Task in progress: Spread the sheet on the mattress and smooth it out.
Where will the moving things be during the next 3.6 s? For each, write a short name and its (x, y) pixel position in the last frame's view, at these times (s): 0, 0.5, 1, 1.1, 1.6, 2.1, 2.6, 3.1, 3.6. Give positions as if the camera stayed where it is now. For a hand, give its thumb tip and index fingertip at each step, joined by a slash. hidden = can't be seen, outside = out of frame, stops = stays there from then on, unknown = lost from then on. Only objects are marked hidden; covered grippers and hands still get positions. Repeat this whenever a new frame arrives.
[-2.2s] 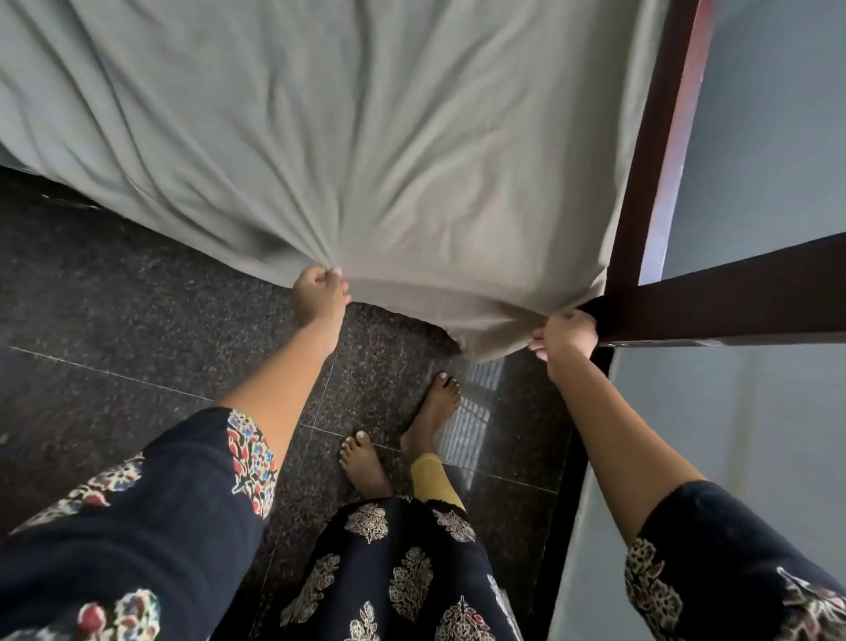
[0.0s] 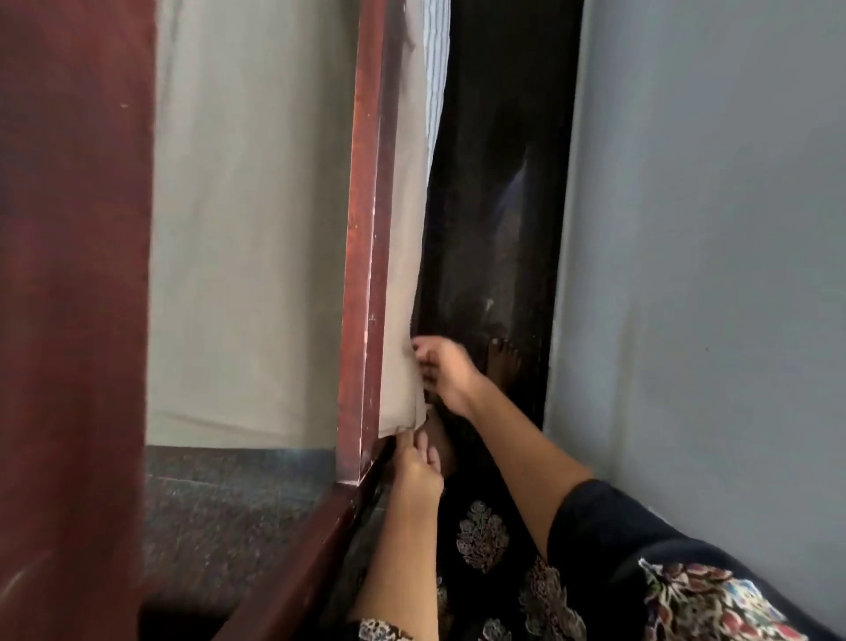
beige bed sheet: (251, 225) (212, 238) (251, 276) (247, 279) (253, 242) (261, 86) (246, 57) outside outside
left hand: (404, 428)/(411, 430) (415, 435)/(423, 430) (423, 397)/(439, 395) (428, 400)/(435, 401) (450, 374)/(462, 374) (493, 208)/(503, 205) (505, 150)/(518, 138) outside outside
right hand: (415, 362)/(403, 350) (420, 292)/(419, 296) (436, 281)/(429, 286) (436, 284)/(426, 288) (460, 286)/(455, 275) (465, 124)/(451, 106) (496, 30)/(489, 22) outside outside

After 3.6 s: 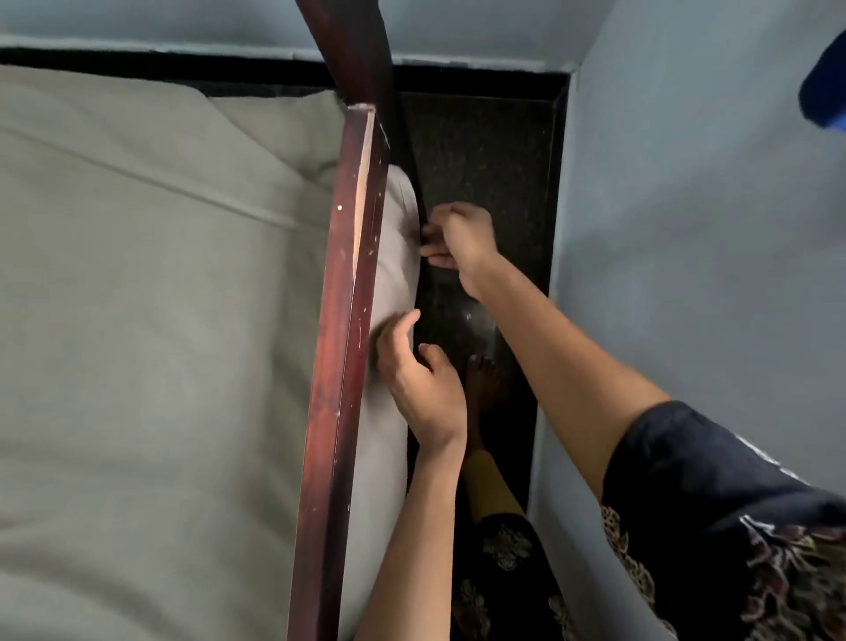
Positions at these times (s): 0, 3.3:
left hand: (421, 345)/(418, 310) (444, 453)/(457, 462)
right hand: (438, 216)/(433, 210) (452, 434)/(437, 433)

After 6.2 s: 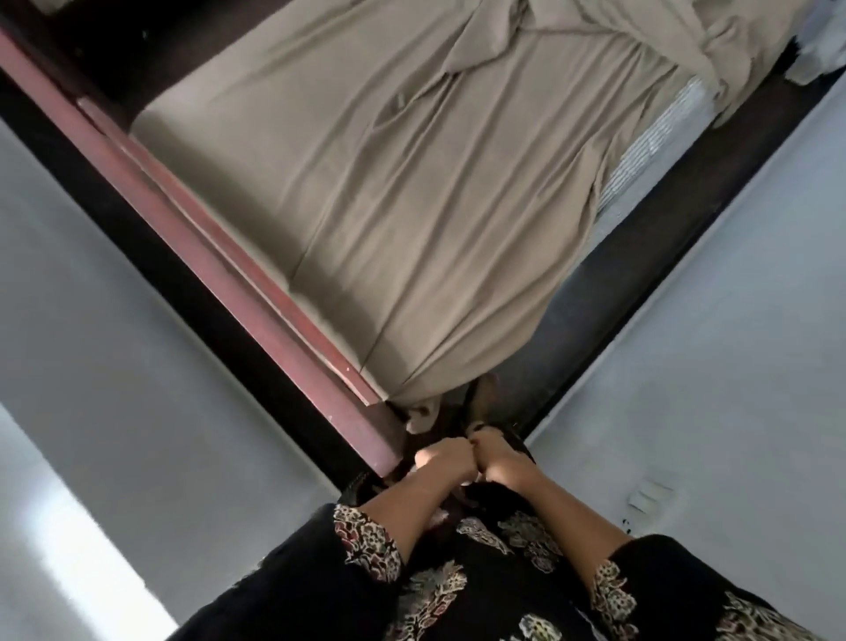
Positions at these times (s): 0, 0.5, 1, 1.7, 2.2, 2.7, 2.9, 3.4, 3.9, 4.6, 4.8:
beige bed sheet: (436, 172) (436, 172) (424, 262) (430, 249) (441, 244) (454, 226) (455, 211) (483, 192) (490, 181) (517, 159) (513, 154)

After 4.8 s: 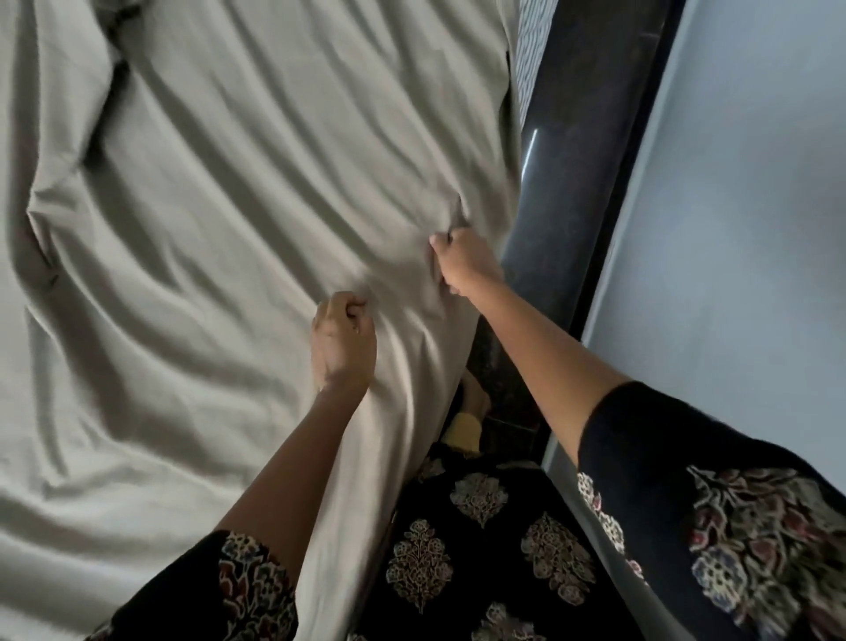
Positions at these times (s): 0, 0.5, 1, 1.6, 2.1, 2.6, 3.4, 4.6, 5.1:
beige bed sheet: (238, 264) (256, 197) (301, 72) outside outside outside outside outside outside
left hand: (351, 316)/(359, 300) (388, 262)/(378, 217) (418, 128)/(398, 95) outside outside outside outside outside outside
right hand: (435, 228)/(436, 255) (499, 190)/(486, 206) (513, 128)/(508, 136) (629, 83)/(620, 94) outside outside outside outside outside

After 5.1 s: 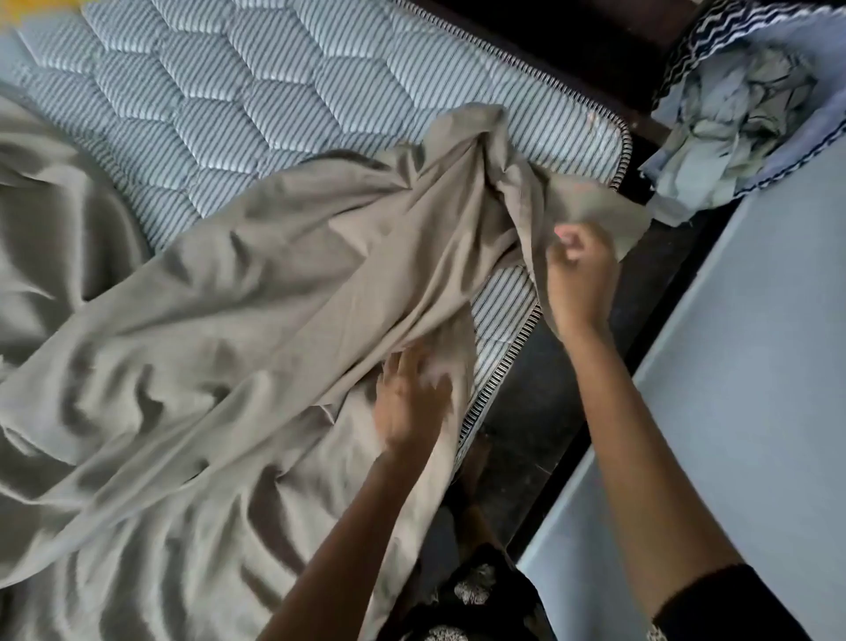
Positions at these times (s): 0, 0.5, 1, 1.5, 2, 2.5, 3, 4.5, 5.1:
beige bed sheet: (238, 370) (301, 356) (286, 323) (304, 320) (281, 389) (248, 442) (213, 519) (325, 394) (383, 354)
left hand: (443, 377)/(429, 352) (509, 349)/(517, 357) (494, 292)/(406, 241) (495, 290)/(407, 243) (484, 297)/(398, 252) (458, 360)/(433, 348) (435, 485)/(455, 484) (646, 275)/(646, 265) (637, 156)/(639, 159)
right hand: (553, 242)/(560, 225) (641, 79)/(724, 34) (485, 207)/(532, 139) (478, 211)/(526, 153) (489, 214)/(528, 142) (422, 404)/(413, 417) (456, 456)/(459, 445) (634, 301)/(634, 299) (610, 193)/(590, 171)

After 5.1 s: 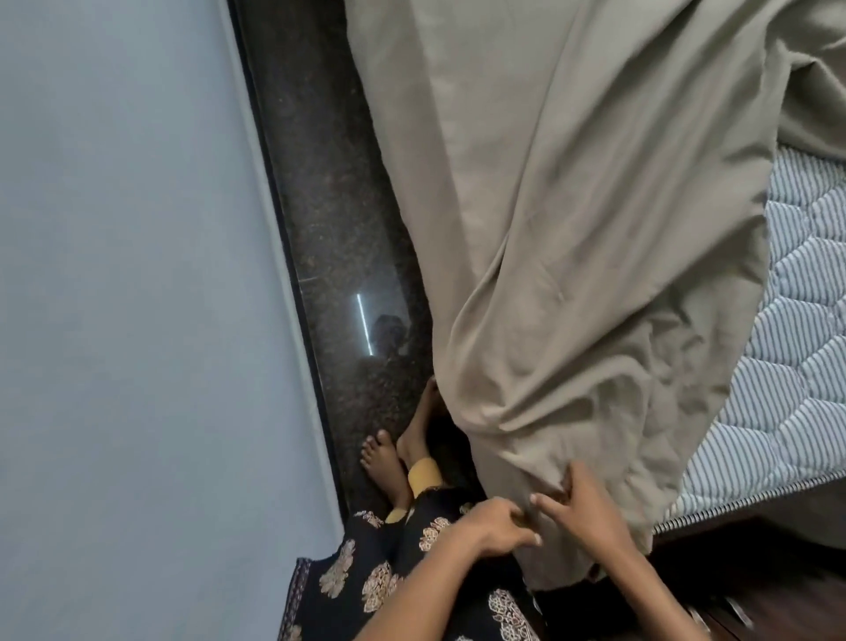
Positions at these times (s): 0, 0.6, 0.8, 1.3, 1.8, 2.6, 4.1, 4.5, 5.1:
beige bed sheet: (568, 225) (575, 253) (576, 254) (568, 326) (582, 330) (622, 378) (606, 354) (598, 330) (653, 316)
left hand: (538, 539)/(527, 541) (535, 549)/(531, 564) (542, 558)/(537, 572) outside (568, 570)/(561, 559) outside (506, 567)/(516, 571) (475, 545)/(476, 543) (767, 486)/(750, 474)
right hand: (527, 495)/(563, 493) (517, 488)/(557, 469) (518, 489)/(557, 471) (530, 596)/(539, 605) (617, 505)/(636, 488) (709, 547)/(657, 537) (556, 574)/(548, 599) (552, 580)/(549, 590) (710, 517)/(703, 491)

